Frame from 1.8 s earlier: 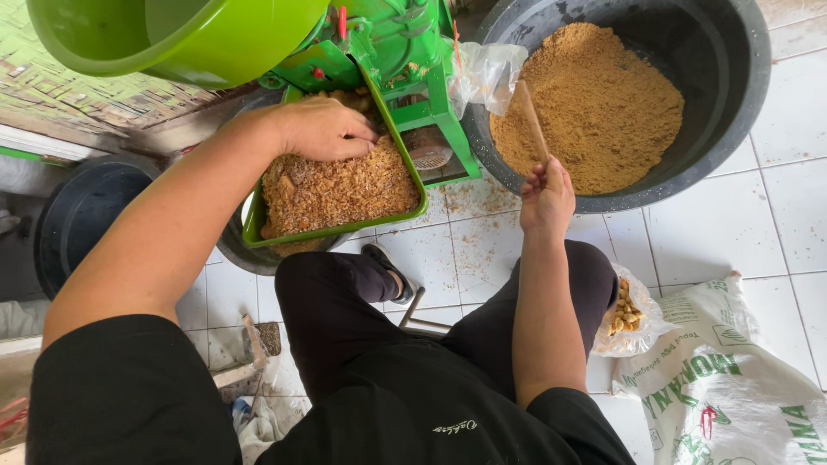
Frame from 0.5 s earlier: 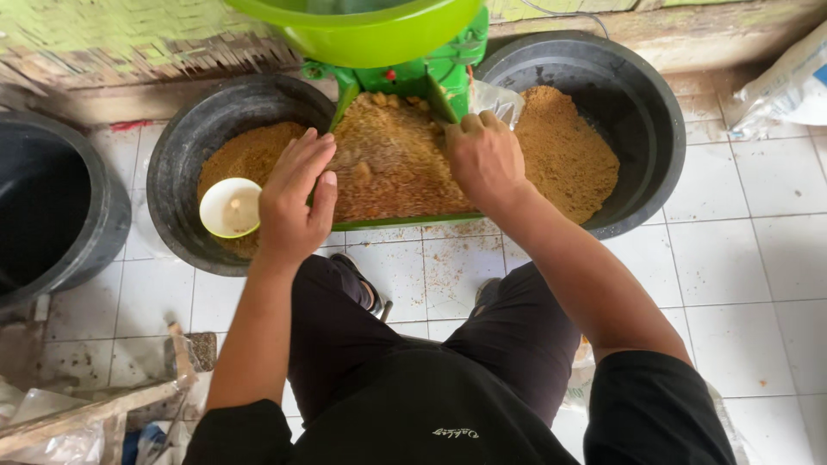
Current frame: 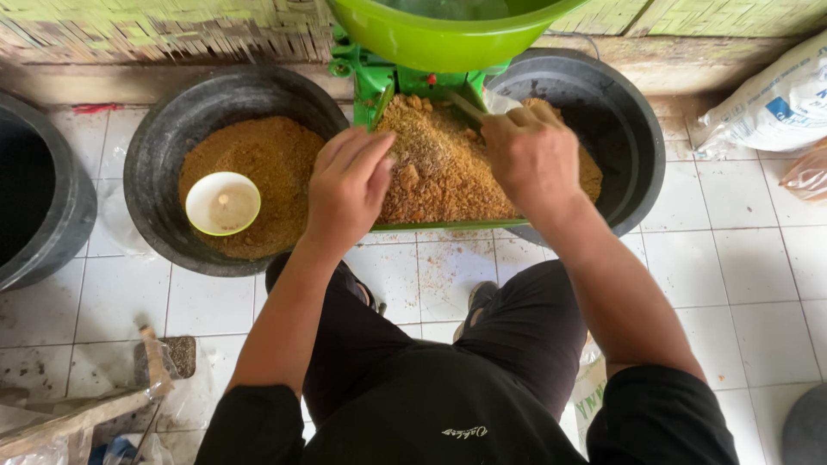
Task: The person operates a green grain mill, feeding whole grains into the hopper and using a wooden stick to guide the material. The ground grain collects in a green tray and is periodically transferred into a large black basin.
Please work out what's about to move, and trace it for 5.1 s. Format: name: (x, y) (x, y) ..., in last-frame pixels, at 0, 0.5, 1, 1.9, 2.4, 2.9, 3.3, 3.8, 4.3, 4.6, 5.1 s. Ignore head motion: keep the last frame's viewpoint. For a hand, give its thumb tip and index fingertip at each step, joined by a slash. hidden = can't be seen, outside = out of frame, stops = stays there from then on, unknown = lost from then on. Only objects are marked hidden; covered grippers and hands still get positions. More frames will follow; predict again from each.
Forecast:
wooden stick: (467, 107) (398, 156) (413, 171) (427, 173) (429, 181) (434, 186) (435, 190) (444, 192) (456, 185) (508, 165) (502, 155)
left hand: (392, 159)/(390, 133) (407, 157)/(406, 144) (411, 174)/(406, 157) (423, 178)/(420, 160) (425, 186)/(423, 169) (431, 190)/(429, 174) (434, 195)/(432, 178) (440, 196)/(439, 179) (453, 188)/(453, 170) (499, 168)/(505, 139) (459, 179)/(448, 157)
right hand: (496, 122)/(499, 134) (480, 130)/(472, 114) (477, 142)/(465, 139) (489, 144)/(464, 118) (494, 149)/(490, 146) (490, 139)/(487, 137) (488, 148)/(490, 148) (488, 152)/(476, 148) (479, 153)/(485, 149) (516, 180)/(513, 177) (515, 161)/(518, 160)

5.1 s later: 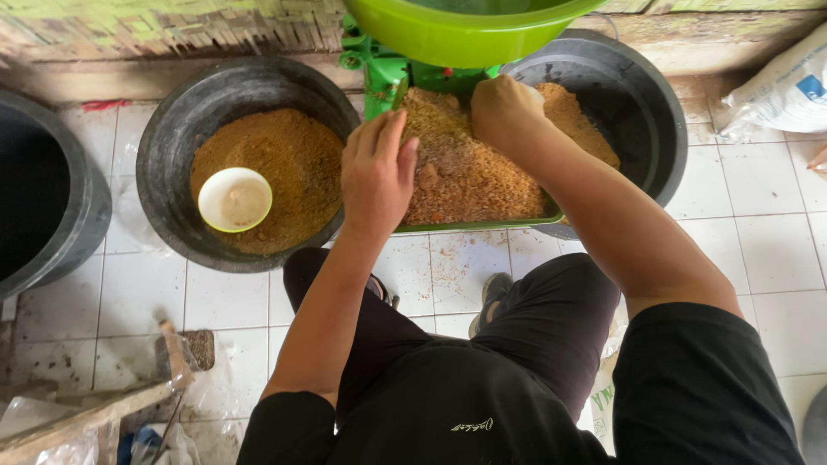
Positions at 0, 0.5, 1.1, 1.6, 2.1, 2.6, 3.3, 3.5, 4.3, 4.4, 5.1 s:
wooden stick: (471, 114) (471, 110) (485, 106) (480, 113) (471, 117) (485, 113) (491, 114) (490, 108) (491, 107) (491, 107) (514, 128)
left hand: (415, 140)/(400, 112) (413, 141)/(399, 113) (411, 145)/(402, 122) (421, 149)/(412, 126) (426, 152)/(417, 129) (429, 153)/(418, 130) (435, 152)/(422, 127) (437, 152)/(425, 128) (437, 153)/(426, 129) (436, 154)/(426, 129) (464, 144)/(457, 127)
right hand: (490, 124)/(494, 123) (503, 121)/(502, 124) (524, 122)/(527, 126) (511, 122)/(524, 133) (503, 126)/(507, 133) (513, 125)/(516, 128) (520, 125)/(524, 134) (522, 122)/(523, 134) (499, 130)/(503, 137) (516, 126)/(527, 129) (540, 128)/(546, 139)

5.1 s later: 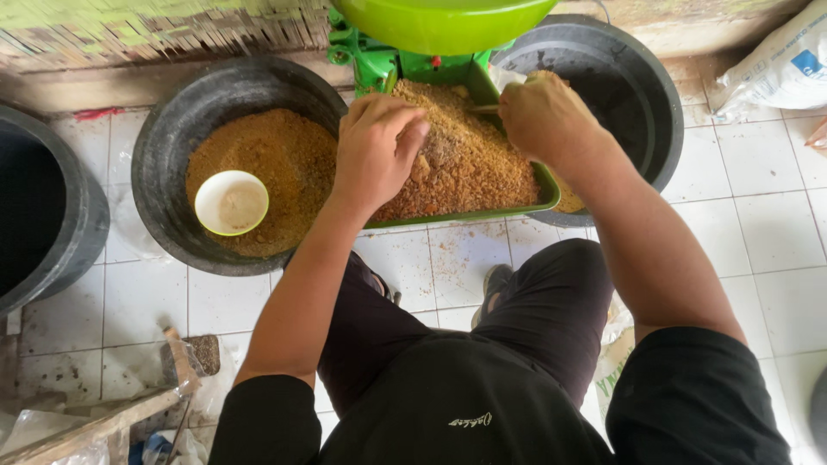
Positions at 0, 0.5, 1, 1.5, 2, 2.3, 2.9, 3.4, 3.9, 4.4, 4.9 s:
wooden stick: (486, 108) (490, 124) (482, 106) (485, 106) (472, 103) (475, 104) (481, 108) (527, 151) (505, 142) (487, 110) (473, 108)
left hand: (431, 126)/(424, 109) (456, 128)/(445, 133) (206, 187)/(196, 198) (251, 348)/(227, 328) (370, 152)/(352, 120) (434, 172)/(429, 150) (387, 191)/(385, 173) (368, 161)/(374, 124) (414, 174)/(398, 131) (422, 175)/(404, 134) (419, 174)/(404, 138)
right hand: (511, 107)/(519, 119) (515, 132)/(507, 126) (518, 121)/(506, 116) (515, 124)/(508, 118) (506, 122)/(506, 113) (495, 121)/(493, 106) (513, 127)/(504, 115) (575, 166)/(563, 154) (537, 162)/(529, 152) (516, 128)/(513, 119) (506, 125)/(500, 117)

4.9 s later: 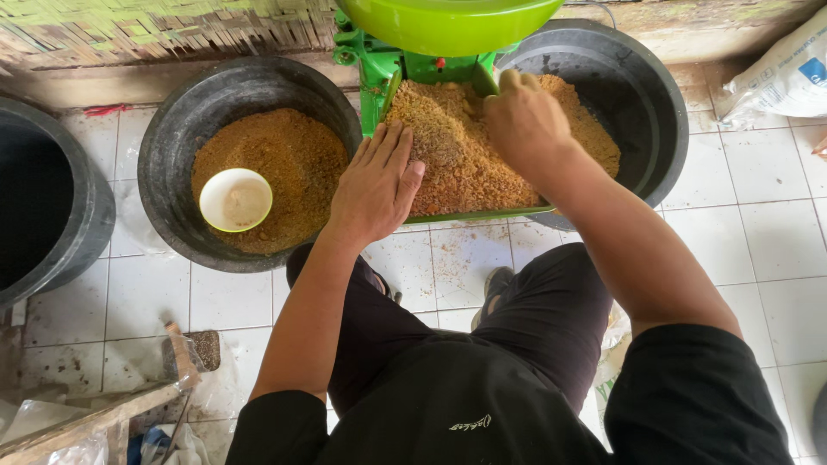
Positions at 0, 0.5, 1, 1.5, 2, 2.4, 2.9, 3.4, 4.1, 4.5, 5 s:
wooden stick: (476, 102) (483, 96) (475, 101) (473, 102) (479, 96) (470, 99) (463, 100) (476, 107) (497, 117) (479, 105) (478, 101)
right hand: (508, 120)/(502, 112) (520, 123)/(519, 115) (511, 127)/(513, 123) (509, 120)/(511, 114) (508, 119)/(513, 115) (498, 119)/(502, 114) (488, 124)/(492, 117) (501, 120)/(503, 117) (531, 139)/(527, 132) (506, 127)/(508, 123) (501, 126)/(504, 125)

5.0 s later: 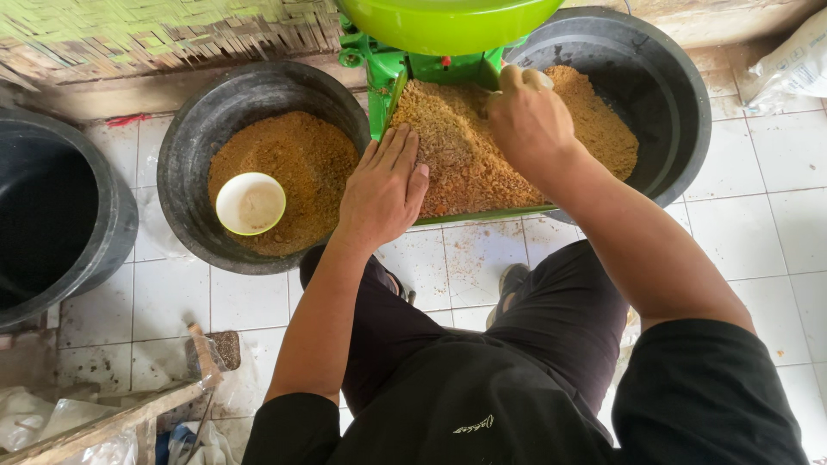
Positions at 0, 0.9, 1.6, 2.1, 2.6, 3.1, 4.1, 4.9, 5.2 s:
wooden stick: (481, 93) (492, 106) (491, 104) (490, 103) (472, 93) (491, 103) (482, 110) (508, 140) (533, 132)
left hand: (421, 167)/(411, 133) (422, 167)/(413, 133) (422, 167)/(413, 134) (422, 166)/(413, 134) (424, 164)/(417, 132) (424, 165)/(417, 132) (424, 86)/(430, 87) (436, 90)/(439, 89) (430, 93)/(445, 79)
right hand: (505, 118)/(507, 117) (525, 121)/(524, 118) (507, 124)/(511, 121) (520, 116)/(508, 112) (499, 114)/(493, 114) (519, 124)/(516, 123) (506, 125)/(502, 121) (558, 171)/(556, 159) (568, 168)/(568, 156)

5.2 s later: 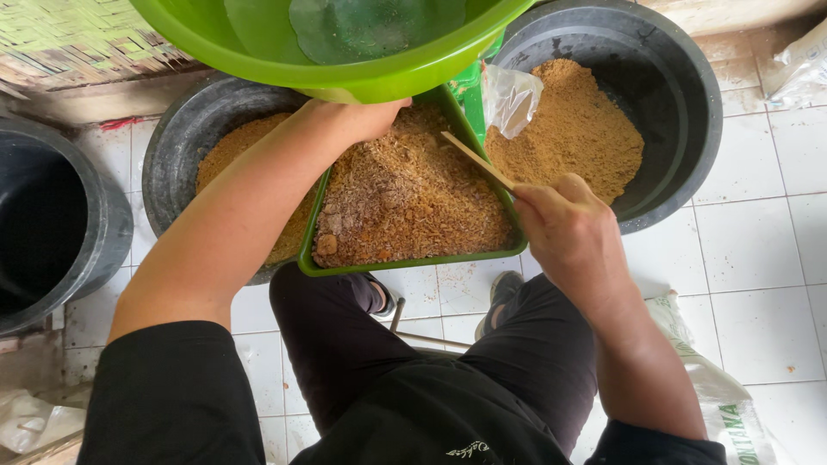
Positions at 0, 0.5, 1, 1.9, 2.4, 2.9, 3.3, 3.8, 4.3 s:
wooden stick: (478, 161) (454, 142) (471, 164) (499, 195) (497, 220) (482, 198) (448, 156) (430, 136) (437, 147)
left hand: (388, 106)/(405, 90) (406, 115)/(415, 112) (422, 142)/(430, 142) (428, 158)/(435, 158) (440, 157)/(433, 154) (403, 221)/(392, 220) (365, 271)/(356, 271) (380, 335)/(390, 326) (345, 239)/(327, 189)
right hand: (517, 202)/(517, 189) (480, 163)/(482, 165) (500, 187)/(496, 178) (546, 221)/(547, 212) (538, 243)/(539, 233) (518, 223)/(517, 217) (481, 176)/(475, 164) (458, 169)/(457, 164) (460, 162)/(461, 164)

